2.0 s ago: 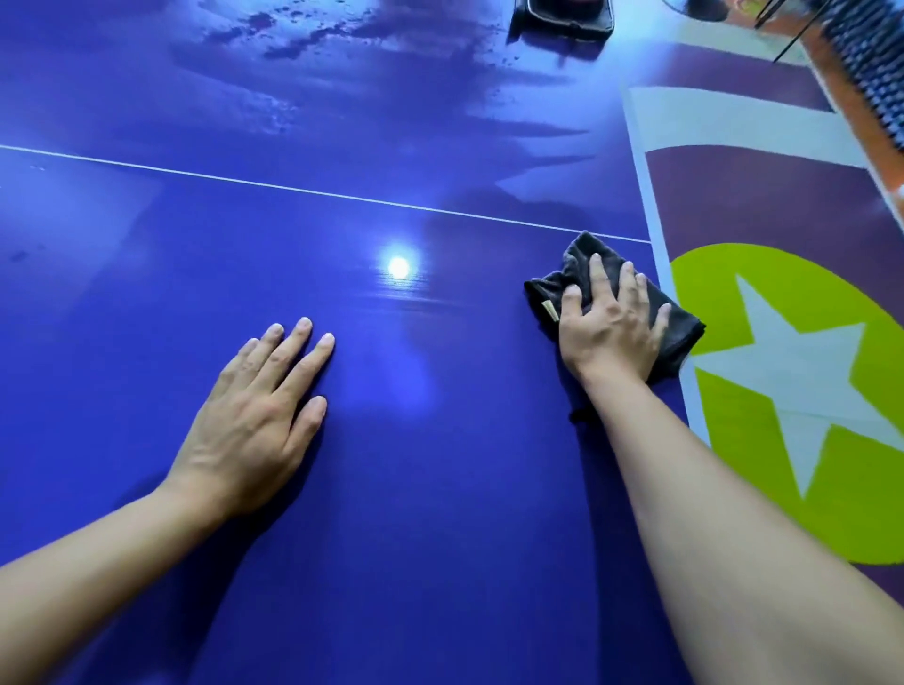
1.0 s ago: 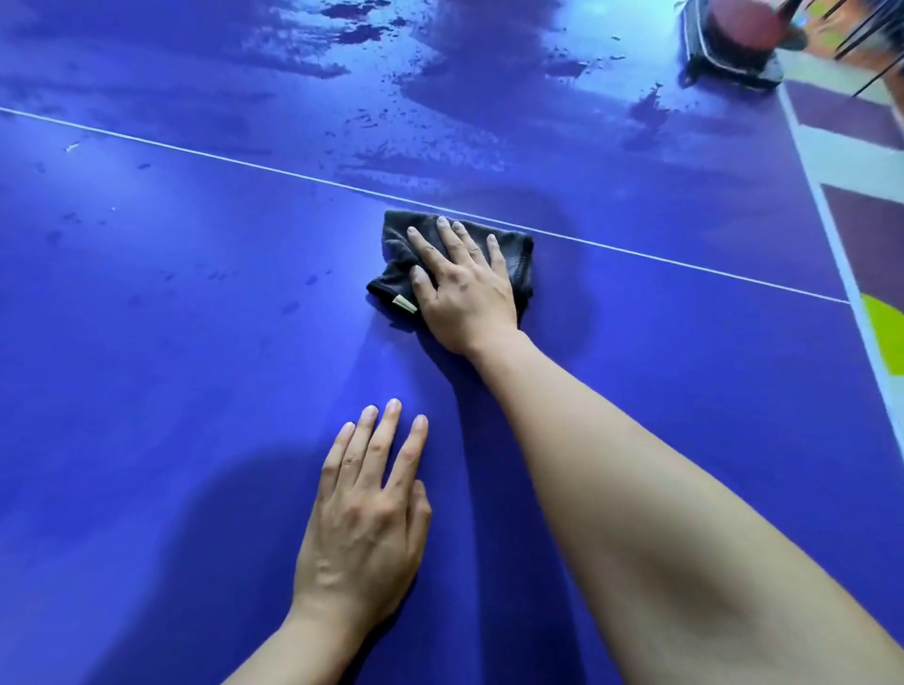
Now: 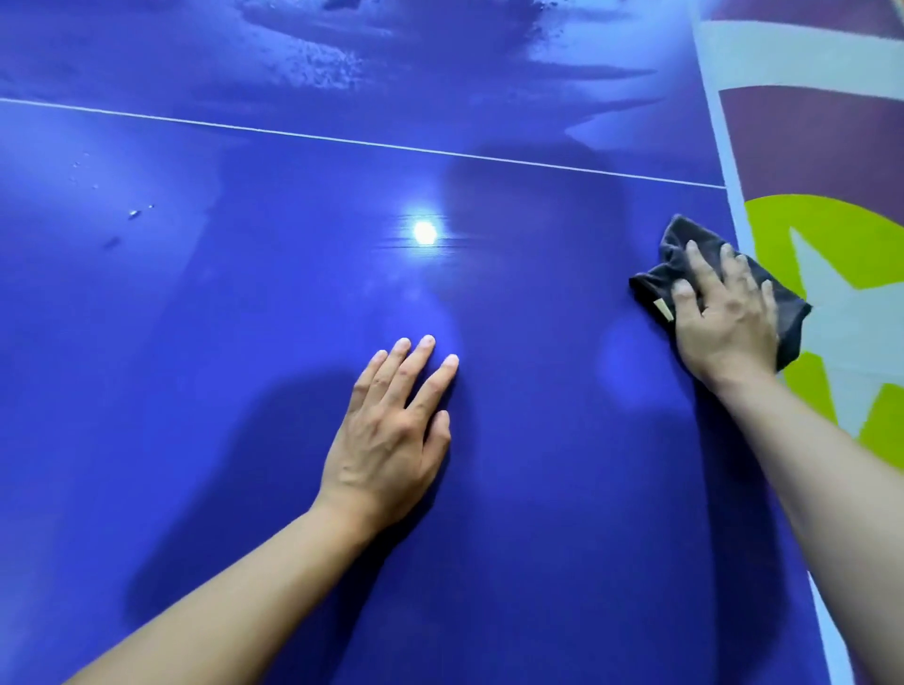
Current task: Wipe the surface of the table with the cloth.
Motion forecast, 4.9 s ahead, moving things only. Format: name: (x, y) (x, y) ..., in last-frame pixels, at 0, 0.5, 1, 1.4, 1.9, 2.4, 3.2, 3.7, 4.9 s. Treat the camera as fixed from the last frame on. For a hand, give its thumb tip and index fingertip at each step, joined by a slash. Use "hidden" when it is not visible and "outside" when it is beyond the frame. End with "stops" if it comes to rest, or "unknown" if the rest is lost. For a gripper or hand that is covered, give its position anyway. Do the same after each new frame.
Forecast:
dark gray cloth: (718, 294) (396, 272) (269, 307) (650, 372) (707, 450) (231, 445) (543, 512) (789, 648) (130, 684)
left hand: (436, 411)/(445, 359) (186, 502)/(193, 439) (217, 542)/(220, 470) (359, 585)/(363, 509) (356, 601)/(359, 524) outside/(119, 631) outside outside outside
right hand: (683, 283)/(697, 247) (353, 276)/(365, 229) (220, 317)/(221, 269) (609, 366)/(624, 320) (661, 441)/(682, 386) (178, 464)/(182, 398) (496, 514)/(510, 451) (743, 627)/(772, 563) outside/(76, 640)

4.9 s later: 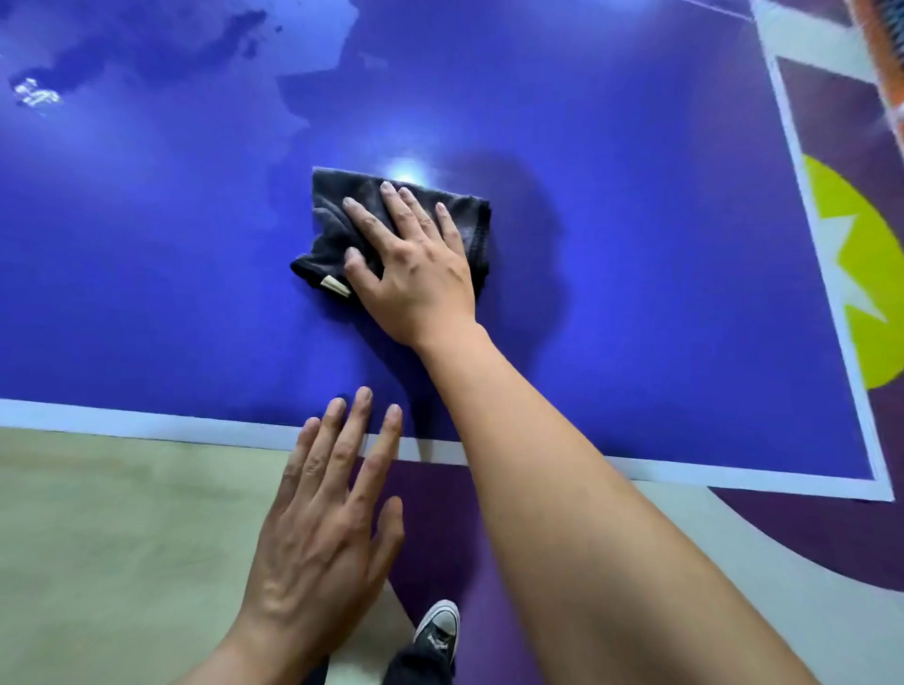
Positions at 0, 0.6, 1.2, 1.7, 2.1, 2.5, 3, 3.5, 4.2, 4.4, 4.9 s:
dark gray cloth: (395, 237) (842, 396) (601, 357) (313, 344) (247, 353) (263, 249) (343, 63) outside outside (278, 20) (191, 175)
left hand: (389, 497)/(387, 413) (583, 553)/(583, 467) (357, 515)/(356, 438) (156, 517)/(145, 433) (53, 430)/(77, 404) (12, 352)/(38, 306) (122, 136)/(129, 104) outside outside outside outside
right hand: (356, 253)/(356, 202) (810, 382)/(831, 349) (547, 355)/(567, 303) (246, 367)/(256, 299) (160, 371)/(185, 297) (197, 259)/(224, 192) (295, 63)/(311, 22) outside outside (239, 18)/outside (142, 187)/(148, 134)

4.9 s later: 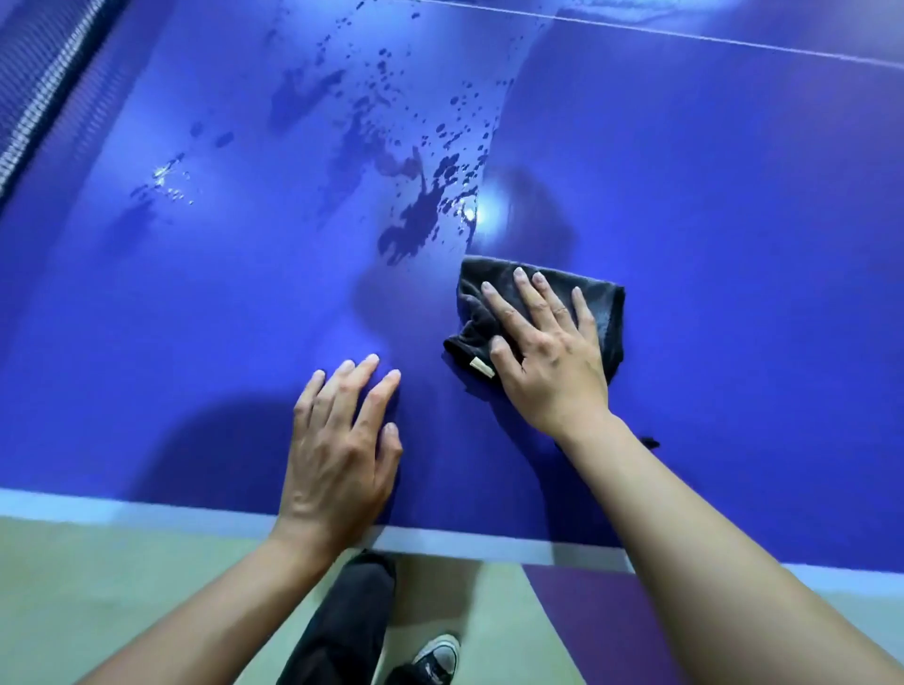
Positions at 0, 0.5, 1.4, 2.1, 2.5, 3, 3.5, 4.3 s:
dark gray cloth: (538, 322) (499, 489) (495, 151) (524, 12) (464, 62) (401, 197) (315, 455) (306, 332)
left hand: (386, 423)/(387, 380) (367, 475)/(373, 434) (349, 169)/(347, 139) (349, 158)/(349, 125) (352, 156)/(349, 126) (302, 199)/(308, 163) (175, 491)/(188, 427) (162, 411)/(171, 388)
right hand: (499, 337)/(491, 286) (454, 509)/(446, 440) (462, 156)/(469, 121) (492, 14)/outside (433, 66)/(432, 39) (360, 201)/(359, 162) (265, 471)/(270, 410) (259, 337)/(258, 286)

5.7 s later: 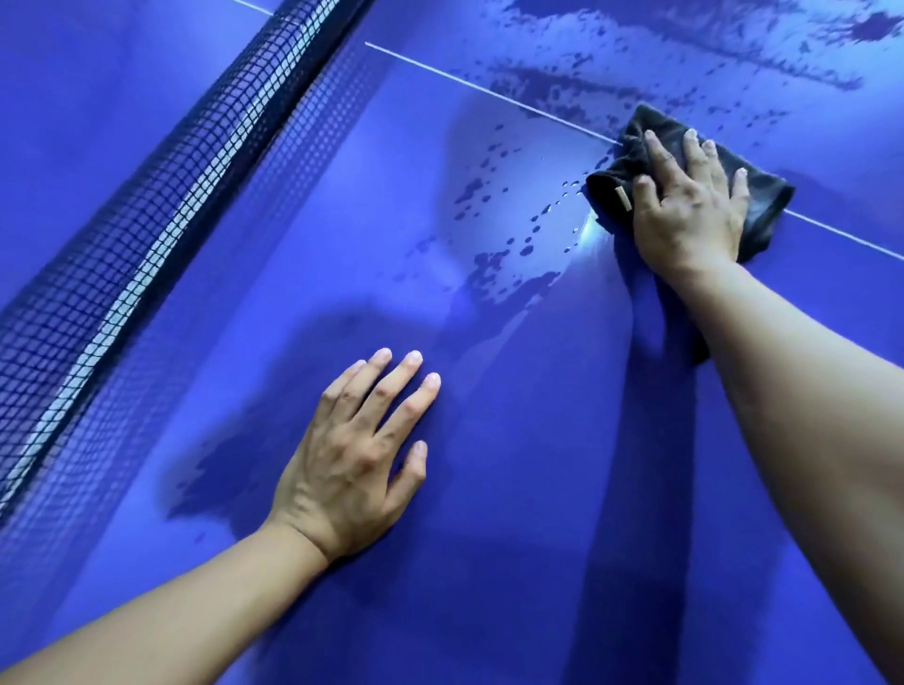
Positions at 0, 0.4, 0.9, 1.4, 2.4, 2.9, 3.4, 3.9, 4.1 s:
dark gray cloth: (688, 184) (551, 283) (312, 583) outside (547, 183) (505, 193) (245, 440) outside (62, 542)
left hand: (416, 437)/(425, 377) (408, 442)/(413, 389) outside outside (356, 470)/(360, 403) (346, 467)/(348, 400) outside/(64, 684) outside outside
right hand: (642, 182)/(651, 138) (505, 285)/(503, 230) (248, 609)/(250, 527) outside (500, 187)/(503, 141) (459, 201)/(458, 150) (187, 468)/(180, 399) outside (9, 582)/outside

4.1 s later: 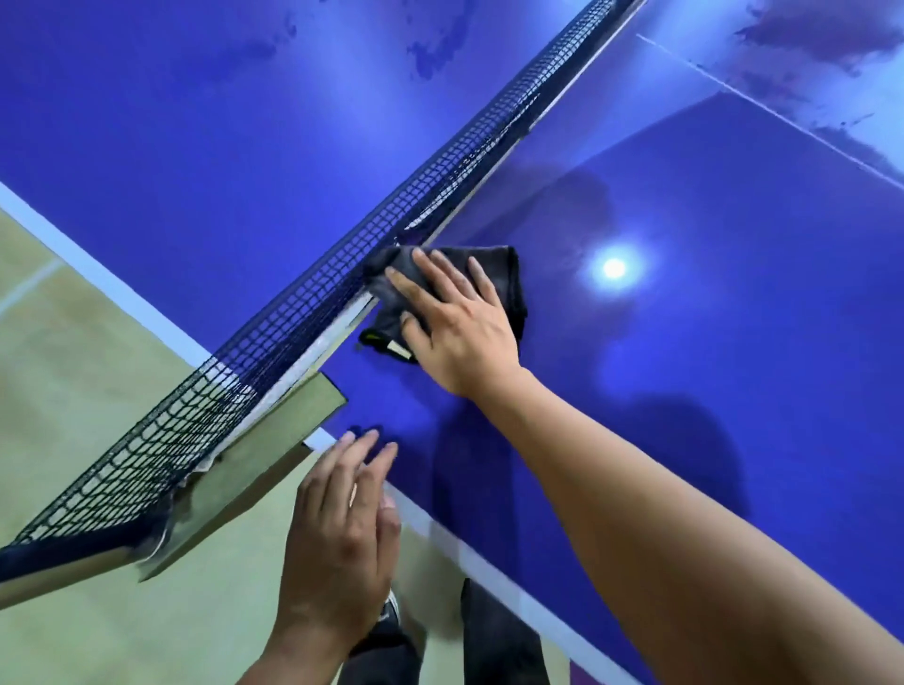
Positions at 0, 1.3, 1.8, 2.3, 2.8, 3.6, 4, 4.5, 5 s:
dark gray cloth: (445, 301) (744, 126) outside (675, 88) (778, 142) outside (791, 182) (587, 117) (860, 270)
left hand: (380, 493)/(390, 447) (628, 221)/(621, 192) (639, 222)/(629, 195) (592, 213)/(592, 187) (700, 247)/(702, 218) (791, 300)/(798, 271) (616, 241)/(617, 207) (567, 239)/(567, 195) (722, 346)/(720, 298)
right hand: (411, 317)/(400, 273) (716, 108)/(735, 89) outside (641, 82)/(655, 56) (751, 130)/(766, 106) outside (753, 175)/(774, 147) (558, 119)/(564, 87) (820, 266)/(833, 232)

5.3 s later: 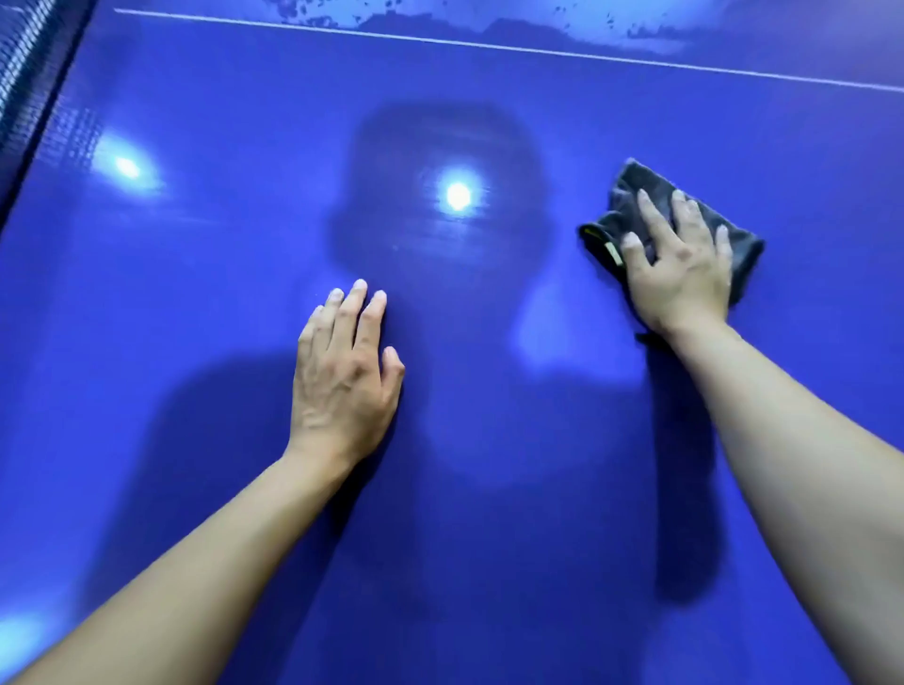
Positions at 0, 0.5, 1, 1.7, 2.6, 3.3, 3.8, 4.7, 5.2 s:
dark gray cloth: (672, 237) (595, 235) (88, 228) (343, 266) (549, 368) (7, 401) (561, 394) (696, 493) (123, 496)
left hand: (381, 352)/(371, 302) (223, 361)/(209, 311) (8, 384)/(6, 335) (247, 489)/(251, 427) (179, 608)/(170, 535) outside outside/(343, 612) outside/(417, 609) outside
right hand: (631, 238)/(646, 199) (552, 232)/(577, 192) (35, 251)/(23, 198) (304, 285)/(301, 231) (506, 367)/(528, 313) outside (519, 401)/(535, 346) (648, 489)/(671, 426) (65, 533)/(69, 459)

